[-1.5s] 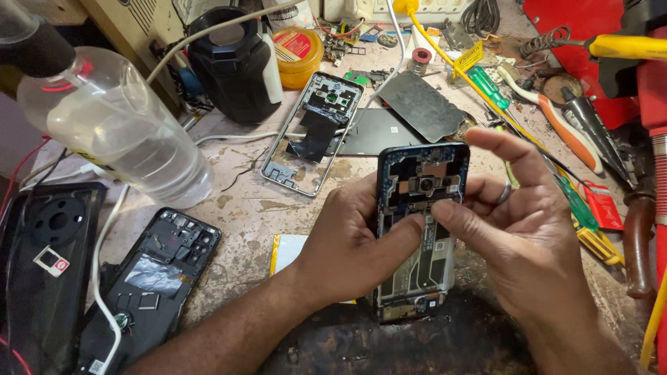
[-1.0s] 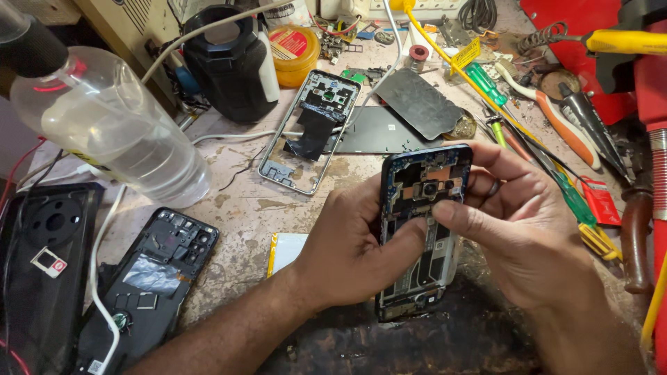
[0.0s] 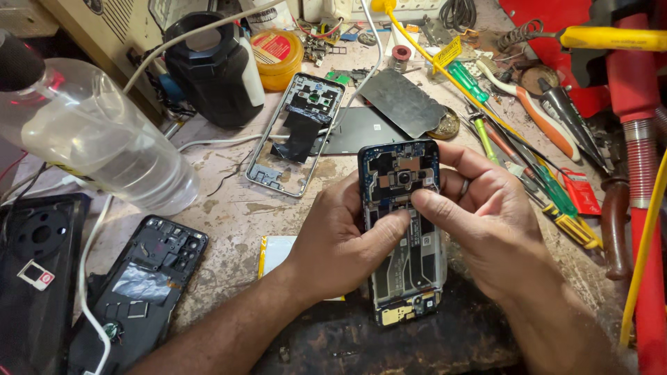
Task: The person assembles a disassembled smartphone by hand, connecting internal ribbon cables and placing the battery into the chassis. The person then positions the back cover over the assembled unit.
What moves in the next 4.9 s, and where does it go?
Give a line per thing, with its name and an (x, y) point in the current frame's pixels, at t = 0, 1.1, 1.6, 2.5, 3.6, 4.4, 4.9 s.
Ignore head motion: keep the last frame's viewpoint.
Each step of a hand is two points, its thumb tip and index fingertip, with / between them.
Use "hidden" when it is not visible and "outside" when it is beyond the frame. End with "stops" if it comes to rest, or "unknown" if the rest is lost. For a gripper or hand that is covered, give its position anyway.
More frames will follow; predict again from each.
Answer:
open smartphone chassis with exposed circuit board: (402, 231) (393, 217) (396, 214) (402, 213) (402, 223) stops
left hand: (403, 219)/(411, 191) (385, 193)/(394, 162) (391, 195)/(395, 160) (396, 202)/(403, 176) (393, 207)/(404, 178) (396, 215)/(406, 188) (394, 212)/(404, 190)
right hand: (418, 197)/(416, 152) (408, 201)/(422, 142) (410, 199)/(433, 140) (418, 193)/(424, 142) (415, 208)/(442, 121) (414, 205)/(428, 135) (414, 205)/(429, 135)

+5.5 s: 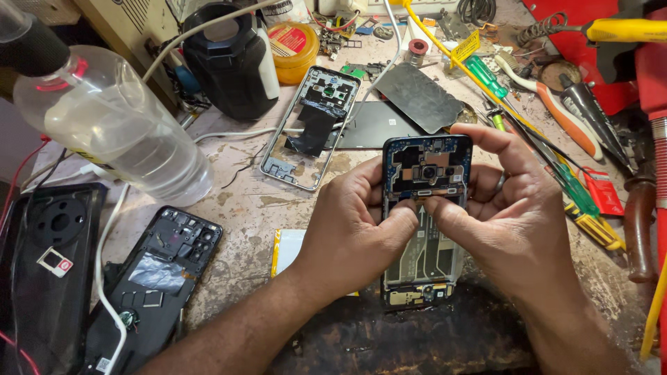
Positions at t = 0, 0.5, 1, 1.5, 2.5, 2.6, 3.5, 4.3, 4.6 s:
left hand: (414, 208)/(427, 186) (416, 207)/(426, 188) (416, 207)/(425, 186) (414, 206)/(424, 188) (414, 207)/(423, 189) (413, 205)/(422, 190) (408, 210)/(430, 176) (418, 212)/(431, 187) (415, 192)/(418, 174)
right hand: (434, 202)/(456, 131) (432, 204)/(449, 133) (431, 203)/(449, 132) (432, 201)/(451, 133) (432, 201)/(450, 132) (432, 203)/(448, 131) (437, 197)/(455, 129) (436, 196)/(450, 140) (444, 183)/(433, 133)

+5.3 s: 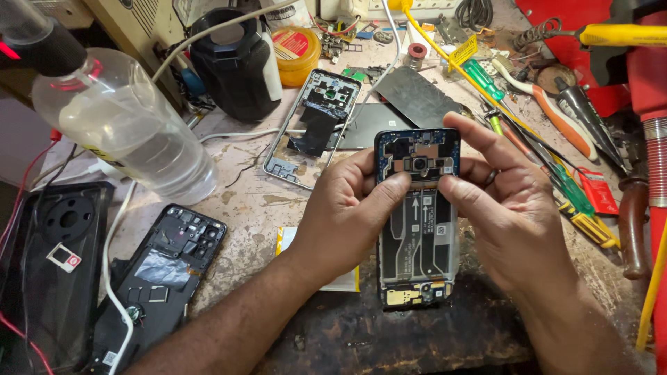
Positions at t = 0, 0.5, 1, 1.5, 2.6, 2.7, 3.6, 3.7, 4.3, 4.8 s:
open smartphone chassis with exposed circuit board: (417, 219) (412, 224) (414, 222) (411, 228) (411, 219) (424, 194) (403, 137) (406, 141) (396, 149) (398, 138)
left hand: (406, 179)/(419, 174) (416, 195)/(419, 180) (418, 197)/(422, 179) (414, 187)/(420, 175) (419, 186)/(422, 170) (428, 197)/(425, 177) (410, 184)/(404, 162) (413, 188)/(405, 166) (410, 189)/(400, 171) (412, 187)/(403, 158)
right hand: (447, 184)/(448, 121) (434, 196)/(443, 133) (437, 193)/(443, 132) (459, 171)/(437, 135) (455, 178)/(448, 130) (478, 156)/(474, 114) (438, 208)/(435, 194) (438, 215)/(438, 199) (427, 219)/(424, 199) (430, 206)/(444, 177)

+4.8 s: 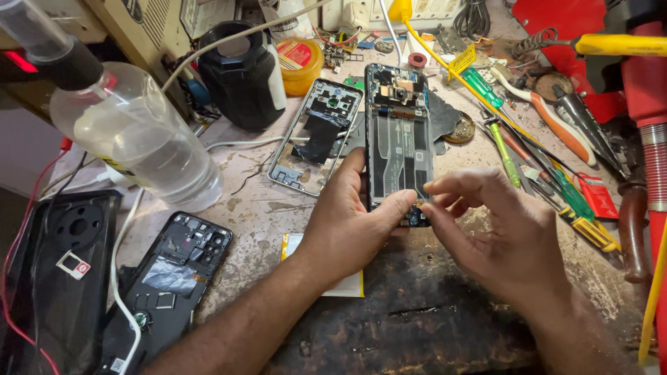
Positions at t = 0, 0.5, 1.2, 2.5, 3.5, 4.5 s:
open smartphone chassis with exposed circuit board: (399, 146) (395, 145) (408, 145) (426, 144) stops
left hand: (413, 193)/(404, 166) (415, 195)/(401, 151) (415, 209)/(406, 158) (422, 214)/(415, 169) (419, 212)/(417, 178) (424, 207)/(420, 171)
right hand: (431, 211)/(444, 184) (431, 210)/(427, 191) (448, 214)/(450, 163) (430, 217)/(429, 181) (431, 212)/(432, 189) (434, 208)/(430, 186)

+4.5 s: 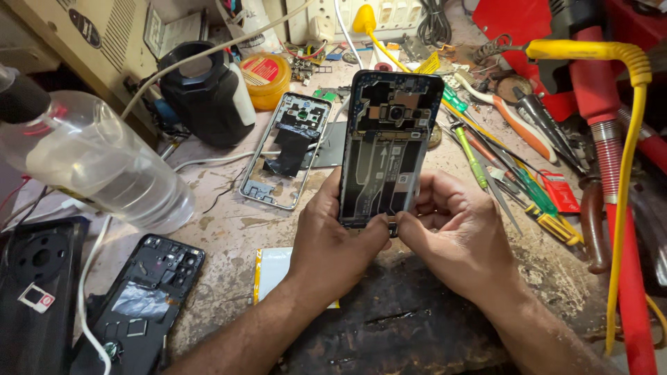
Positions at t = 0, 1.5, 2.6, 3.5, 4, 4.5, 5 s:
open smartphone chassis with exposed circuit board: (388, 152) (364, 150) (341, 161) (387, 214) (388, 223) (393, 225) (387, 221)
left hand: (386, 217)/(380, 182) (369, 204)/(367, 167) (344, 196)/(347, 163) (364, 220)/(372, 166) (361, 221)/(376, 175) (364, 221)/(386, 174) (359, 216)/(375, 175)
right hand: (397, 216)/(393, 194) (413, 206)/(418, 165) (380, 240)/(380, 210) (393, 257)/(408, 244) (393, 266)/(400, 250) (396, 263)/(405, 251) (400, 259)/(393, 248)

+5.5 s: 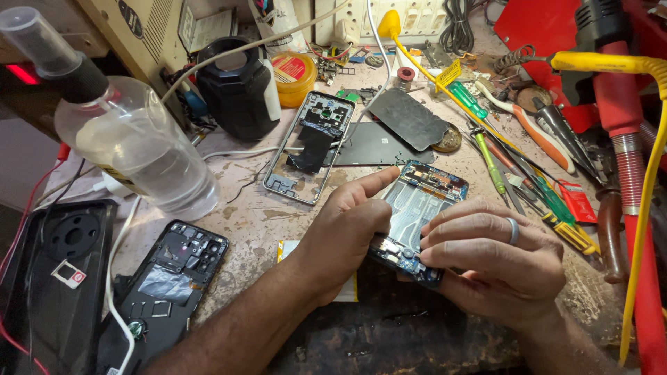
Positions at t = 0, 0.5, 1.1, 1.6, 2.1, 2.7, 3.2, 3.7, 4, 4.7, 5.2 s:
open smartphone chassis with exposed circuit board: (418, 221) (413, 217) (409, 215) (410, 209) (398, 203) (390, 179) (393, 149) (399, 151) (398, 156) (406, 163) (438, 187)
left hand: (388, 215)/(404, 174) (384, 213)/(396, 167) (382, 211)/(391, 165) (383, 212)/(389, 162) (373, 202)/(376, 155) (394, 198)/(355, 132) (401, 197)/(369, 130) (406, 201)/(393, 169) (404, 200)/(398, 168) (411, 198)/(408, 165) (365, 153)/(358, 132)
right hand: (425, 258)/(431, 248) (421, 257)/(426, 245) (422, 256)/(425, 243) (430, 244)/(427, 240) (402, 276)/(411, 239) (422, 236)/(428, 222) (451, 204)/(430, 158) (418, 221)/(412, 182) (421, 219)/(415, 178) (441, 183)/(429, 166) (484, 193)/(468, 184)

